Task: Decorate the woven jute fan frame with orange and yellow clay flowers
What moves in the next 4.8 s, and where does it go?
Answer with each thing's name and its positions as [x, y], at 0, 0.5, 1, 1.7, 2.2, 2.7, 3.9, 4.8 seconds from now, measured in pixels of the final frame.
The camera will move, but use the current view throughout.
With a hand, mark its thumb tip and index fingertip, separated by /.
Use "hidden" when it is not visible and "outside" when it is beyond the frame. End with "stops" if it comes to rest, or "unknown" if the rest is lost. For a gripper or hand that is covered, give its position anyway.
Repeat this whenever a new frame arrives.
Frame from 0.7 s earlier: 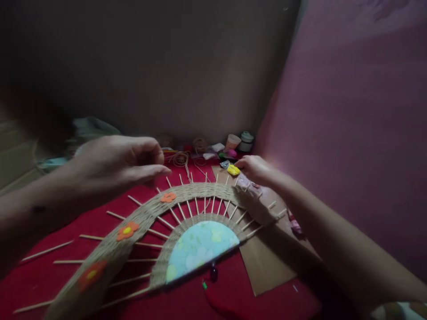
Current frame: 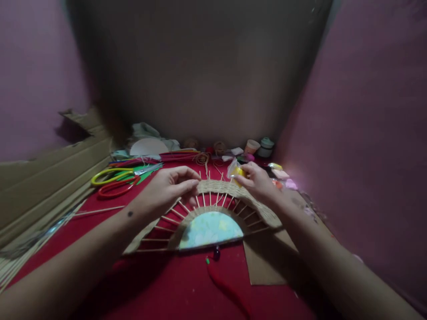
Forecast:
yellow clay in clear plastic bag: [238, 172] [224, 200] [218, 203] [223, 213] [223, 216] [230, 209] [236, 205] [236, 206]
small piece of yellow clay: hidden hidden hidden hidden hidden [204, 201] hidden [168, 171]
left hand: [202, 184]/[200, 185] [215, 203]/[211, 208] [202, 201]/[200, 207] [218, 210]/[218, 213] [217, 212]/[219, 215] [208, 208]/[204, 210] [188, 179]/[191, 177] [171, 163]/[172, 174]
right hand: [236, 176]/[238, 179] [228, 208]/[220, 199] [223, 213]/[213, 199] [223, 222]/[213, 195] [224, 225]/[214, 196] [230, 214]/[224, 211] [236, 208]/[230, 203] [235, 209]/[230, 204]

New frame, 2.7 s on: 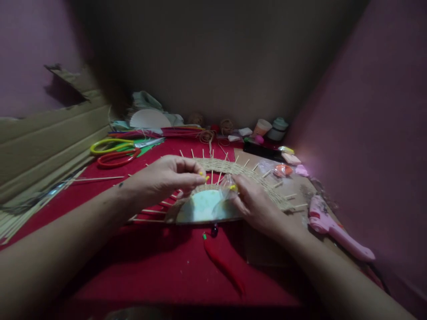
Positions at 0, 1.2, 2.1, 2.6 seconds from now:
yellow clay in clear plastic bag: [232, 188] [240, 184] stops
small piece of yellow clay: [204, 176] hidden [162, 136] hidden
left hand: [208, 183]/[203, 185] [187, 150]/[190, 148] [165, 126]/[167, 141] [172, 133]/[176, 134]
right hand: [232, 194]/[225, 190] [238, 187]/[233, 181] stops

